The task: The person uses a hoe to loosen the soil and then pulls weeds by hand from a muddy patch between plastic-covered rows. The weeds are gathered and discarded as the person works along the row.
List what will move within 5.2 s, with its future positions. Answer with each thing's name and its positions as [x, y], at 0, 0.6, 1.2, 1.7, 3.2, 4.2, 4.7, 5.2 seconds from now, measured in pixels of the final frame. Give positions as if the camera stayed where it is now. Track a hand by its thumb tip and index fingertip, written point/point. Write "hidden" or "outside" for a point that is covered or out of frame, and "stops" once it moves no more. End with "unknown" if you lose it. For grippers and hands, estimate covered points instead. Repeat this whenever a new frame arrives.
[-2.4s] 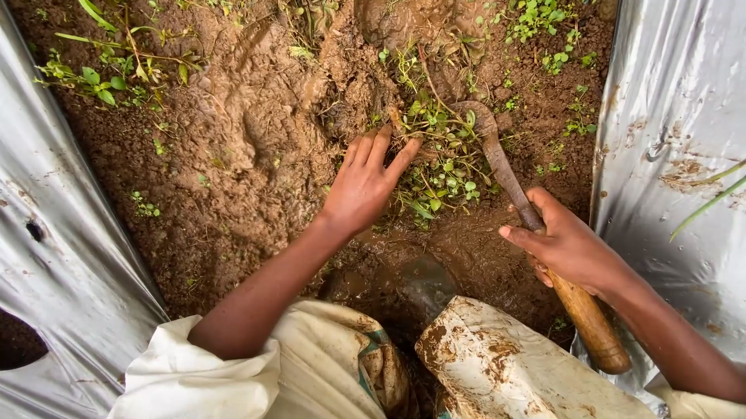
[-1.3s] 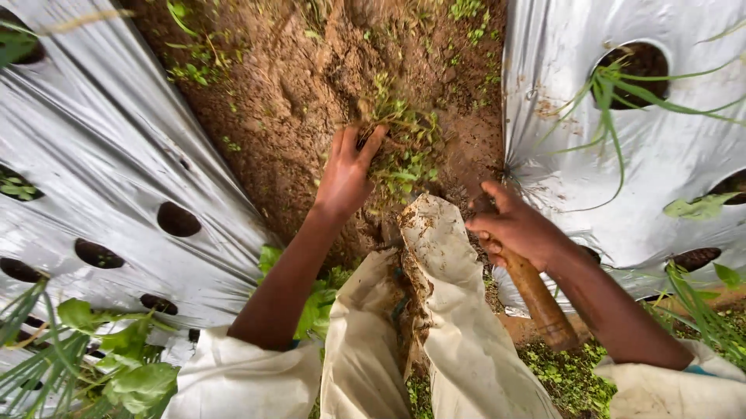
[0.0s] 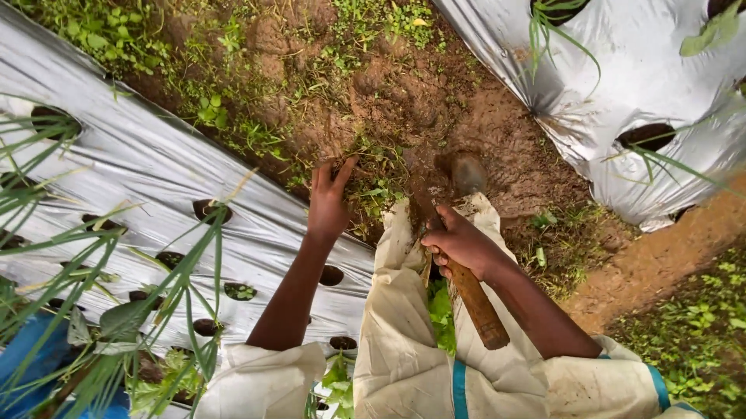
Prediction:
wooden-handled sickle hoe: [443, 242] [517, 289] [650, 370] [664, 334] [542, 227] [573, 168] [591, 145] [526, 111]
bunch of uprooted leafy weeds: [375, 180] [474, 196] [641, 288] [672, 293] hidden hidden hidden hidden
left hand: [343, 198]/[353, 158] [437, 203]/[468, 166] [609, 279]/[656, 267] [618, 278]/[630, 253] [360, 200]/[345, 185] [391, 210]/[377, 202] [415, 179]/[404, 173] [395, 138]/[387, 147]
right hand: [428, 243]/[427, 219] [513, 272]/[513, 249] [654, 366]/[640, 350] [654, 333]/[664, 327] [532, 234]/[537, 218] [565, 181]/[566, 166] [590, 159]/[588, 149] [525, 123]/[522, 115]

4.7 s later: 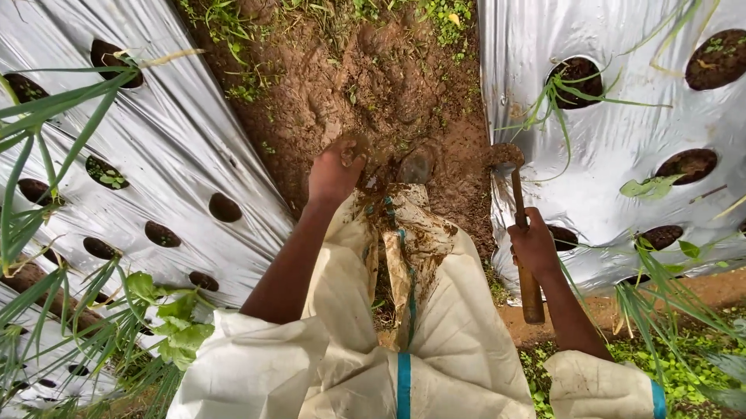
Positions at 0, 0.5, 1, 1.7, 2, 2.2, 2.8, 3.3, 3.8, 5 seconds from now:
wooden-handled sickle hoe: [521, 216] [489, 155] [467, 101] [450, 73] [443, 50] [439, 43] [432, 39] [426, 41] [435, 39] [455, 51]
left hand: [360, 159]/[352, 147] [362, 107]/[349, 111] [396, 91]/[372, 107] [359, 97]/[366, 103] [348, 88]/[353, 97] [336, 54]/[332, 53] [335, 71]/[333, 63] [353, 100]/[355, 91] [339, 80]/[338, 82] [339, 96]/[347, 94]
right hand: [514, 228]/[516, 218] [482, 166]/[484, 157] [459, 115]/[462, 106] [443, 91]/[446, 79] [434, 68]/[439, 54] [431, 61]/[436, 49] [426, 57]/[429, 46] [419, 55]/[423, 46] [428, 51]/[433, 42] [445, 63]/[451, 48]

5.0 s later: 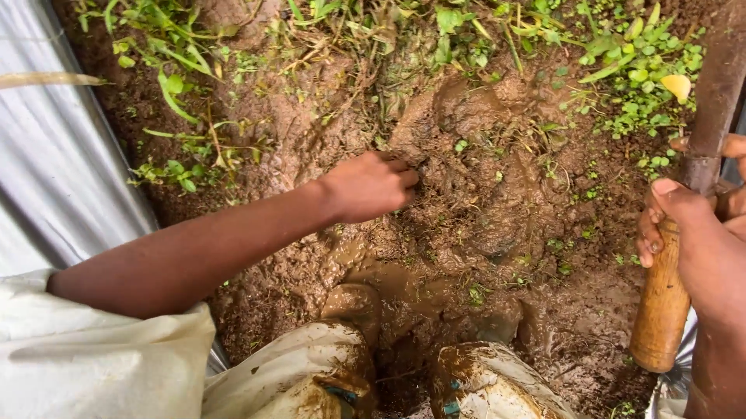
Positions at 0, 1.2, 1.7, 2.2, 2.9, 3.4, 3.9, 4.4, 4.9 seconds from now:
wooden-handled sickle hoe: [703, 157] outside outside outside outside outside outside outside [742, 193]
small weed sprig with roots: [545, 130] [561, 110] [554, 101] [546, 121] hidden hidden hidden hidden hidden
mud-coated weed stalk: hidden hidden hidden hidden hidden [528, 93] [544, 120] [364, 11] hidden
left hand: [370, 201]/[385, 199] [521, 152]/[552, 114] [520, 98]/[511, 107] [504, 99]/[508, 101] [487, 117]/[518, 111] [503, 140]/[519, 139] [511, 105]/[537, 105] outside [479, 153]/[497, 110]
right hand: [663, 178]/[684, 148] [732, 217]/outside [739, 222]/outside [745, 226]/outside [740, 225]/outside [728, 213]/outside [711, 234]/[738, 227] [691, 220]/[726, 219] [685, 218]/[715, 212]

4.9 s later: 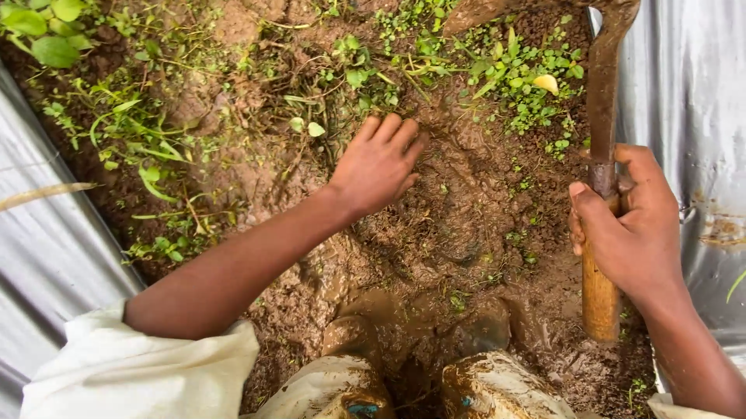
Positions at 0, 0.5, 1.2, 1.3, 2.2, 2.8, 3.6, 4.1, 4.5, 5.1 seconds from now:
wooden-handled sickle hoe: [603, 157] [608, 160] [597, 158] [595, 161] [688, 180] [665, 178] [635, 209] [603, 217] [621, 228] [628, 242]
left hand: [413, 176]/[417, 139] [388, 178]/[386, 169] [302, 117]/[303, 108] [282, 112]/[278, 103] [540, 99]/[516, 47] [494, 96]/[497, 87] [469, 106]/[491, 107] [483, 117]/[488, 109] [487, 122]/[491, 114] [481, 126]/[492, 119]
right hand: [573, 187]/[591, 177] [583, 188]/[597, 178] [571, 188]/[586, 175] [568, 190]/[585, 172] [656, 212]/[673, 193] [637, 208]/[655, 183] [612, 239]/[613, 217] [581, 247]/[593, 226] [595, 256]/[608, 234] [612, 276]/[617, 248]

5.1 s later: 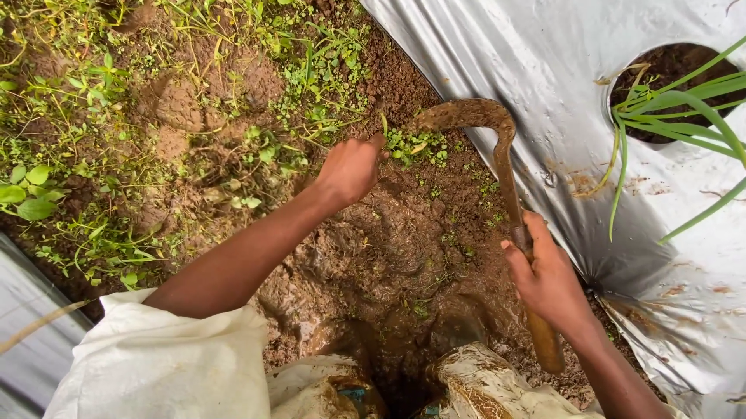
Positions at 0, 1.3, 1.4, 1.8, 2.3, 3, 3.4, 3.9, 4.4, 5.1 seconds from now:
wooden-handled sickle hoe: [515, 219] [497, 224] [481, 222] [485, 221] [593, 160] [584, 148] stops
small clump of round-leaved weeds: [410, 145] [390, 158] [379, 160] [388, 171] [400, 167] stops
left hand: [366, 164]/[377, 155] [356, 163]/[360, 161] [352, 162]/[354, 160] [371, 185]/[373, 165] [417, 138]/[407, 108] [397, 122]/[409, 122] [413, 153]/[439, 136] [418, 148]/[428, 140] [416, 142]/[427, 139] [322, 120]/[338, 116]
right hand: [512, 251]/[510, 226] [499, 251]/[492, 224] [486, 247]/[479, 223] [485, 244]/[483, 220] [568, 183]/[580, 157] [560, 169]/[570, 147] [558, 169]/[569, 153] [564, 169]/[567, 155] [562, 168]/[565, 156] [558, 171]/[567, 150]

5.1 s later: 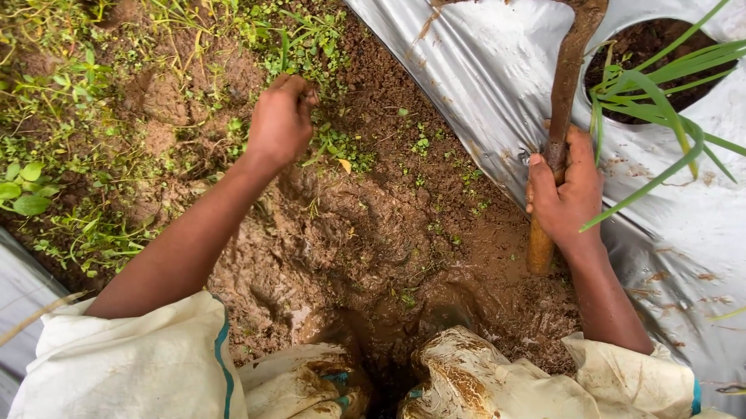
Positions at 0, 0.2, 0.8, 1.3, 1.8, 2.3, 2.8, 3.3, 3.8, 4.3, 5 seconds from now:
left hand: [298, 111]/[314, 106] [297, 147]/[309, 152] [432, 166]/[406, 115] [399, 144]/[411, 131] [380, 134]/[372, 138] [395, 134]/[399, 123] [384, 129]/[386, 135] [384, 162]/[406, 148] [358, 152]/[359, 148] [346, 157]/[323, 141] [337, 165]/[352, 143]

